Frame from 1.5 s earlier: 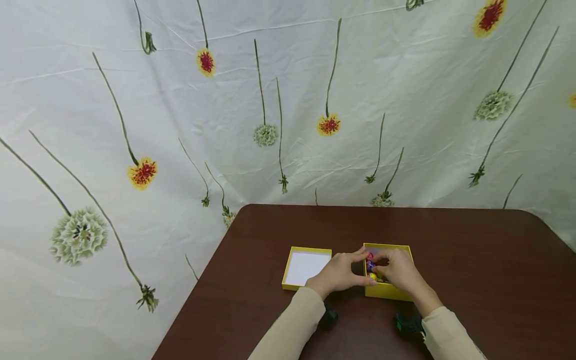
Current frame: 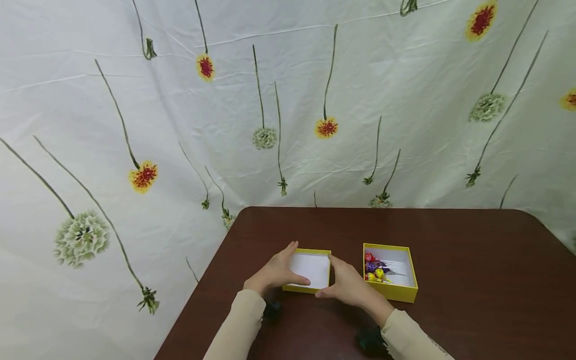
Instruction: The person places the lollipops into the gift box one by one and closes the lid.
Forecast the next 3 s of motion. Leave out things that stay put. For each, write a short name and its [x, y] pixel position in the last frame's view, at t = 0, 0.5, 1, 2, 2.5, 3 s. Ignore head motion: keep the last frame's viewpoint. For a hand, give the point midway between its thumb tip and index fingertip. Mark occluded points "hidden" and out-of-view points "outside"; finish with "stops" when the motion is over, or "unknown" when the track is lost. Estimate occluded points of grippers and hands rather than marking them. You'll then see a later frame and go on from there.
yellow box lid with white inside: [308, 270] [308, 271] [310, 268] [329, 235] [354, 225] hidden
left hand: [293, 260] [287, 268] [290, 265] [299, 216] [320, 216] unknown
right hand: [310, 272] [312, 275] [313, 273] [340, 221] [364, 218] unknown

